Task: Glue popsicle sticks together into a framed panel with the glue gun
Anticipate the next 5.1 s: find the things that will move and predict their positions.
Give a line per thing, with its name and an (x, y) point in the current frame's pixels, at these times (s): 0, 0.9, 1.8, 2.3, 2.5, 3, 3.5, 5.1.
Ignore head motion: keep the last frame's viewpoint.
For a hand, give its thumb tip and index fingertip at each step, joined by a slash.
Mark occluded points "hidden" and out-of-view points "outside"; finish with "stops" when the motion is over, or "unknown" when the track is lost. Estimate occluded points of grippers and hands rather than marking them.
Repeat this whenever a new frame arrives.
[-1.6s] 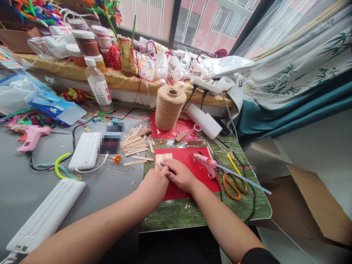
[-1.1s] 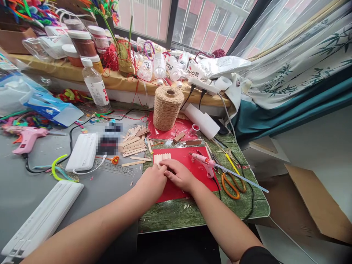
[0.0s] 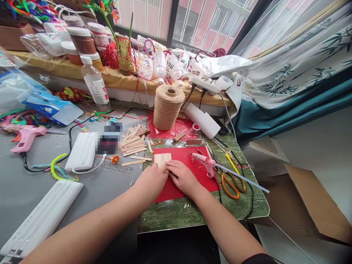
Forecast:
small pink hot glue gun with long glue stick: (205, 160) (205, 160) (205, 160) (205, 160) (205, 160) (206, 160) (201, 151) (166, 152)
right hand: (170, 173)/(163, 168) (170, 172)/(163, 167) (170, 177)/(162, 167) (173, 183)/(167, 166) (187, 186)/(183, 176) (206, 169)/(206, 161) (196, 158)/(190, 151) (166, 157)/(161, 159)

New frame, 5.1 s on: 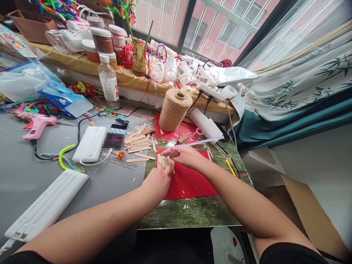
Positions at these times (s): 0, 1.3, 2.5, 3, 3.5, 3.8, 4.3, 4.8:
small pink hot glue gun with long glue stick: (172, 152) (176, 151) (178, 151) (179, 152) (181, 151) (182, 151) stops
right hand: (171, 157)/(165, 158) (175, 157)/(168, 157) (178, 157)/(170, 155) (180, 157)/(170, 155) (183, 159)/(172, 155) (184, 159)/(173, 156) stops

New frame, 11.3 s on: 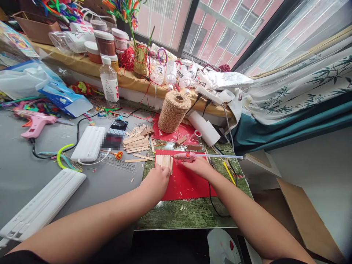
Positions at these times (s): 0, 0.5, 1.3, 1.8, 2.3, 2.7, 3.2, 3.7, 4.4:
right hand: (182, 163)/(176, 158) (175, 161)/(174, 162) (183, 162)/(179, 157) (182, 163)/(177, 158) (184, 164)/(178, 162) (185, 165)/(179, 162) (182, 167)/(175, 160) (181, 170)/(175, 162) (186, 170)/(174, 162)

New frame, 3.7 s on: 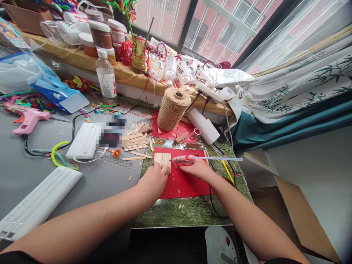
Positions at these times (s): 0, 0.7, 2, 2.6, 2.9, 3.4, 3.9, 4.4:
small pink hot glue gun with long glue stick: (185, 159) (185, 159) (176, 152) (170, 151) (169, 151) (170, 153) (168, 155) (178, 149)
right hand: (180, 168)/(173, 160) (184, 168)/(173, 160) (176, 160)/(164, 153) (170, 159)/(162, 156) (170, 159)/(162, 156) (170, 160)/(161, 156) (168, 162)/(161, 159) (174, 158)/(169, 152)

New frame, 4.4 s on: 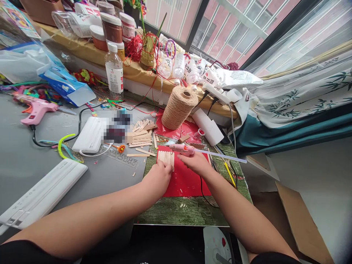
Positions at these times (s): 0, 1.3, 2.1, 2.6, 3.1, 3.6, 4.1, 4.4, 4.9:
small pink hot glue gun with long glue stick: (183, 148) (199, 167) (199, 165) (195, 168) (180, 160) (178, 159) (177, 158) (178, 153) (172, 154)
left hand: (166, 178)/(172, 170) (168, 179)/(175, 170) (164, 172)/(167, 167) (158, 174)/(157, 174) (154, 173)/(156, 174) (153, 173)/(158, 172) stops
right hand: (179, 157)/(173, 151) (193, 172)/(187, 168) (194, 171)/(187, 168) (188, 175)/(190, 184) (175, 167)/(172, 165) (171, 165)/(170, 165) (172, 166)/(168, 159) (174, 162)/(167, 155) (174, 162)/(163, 159)

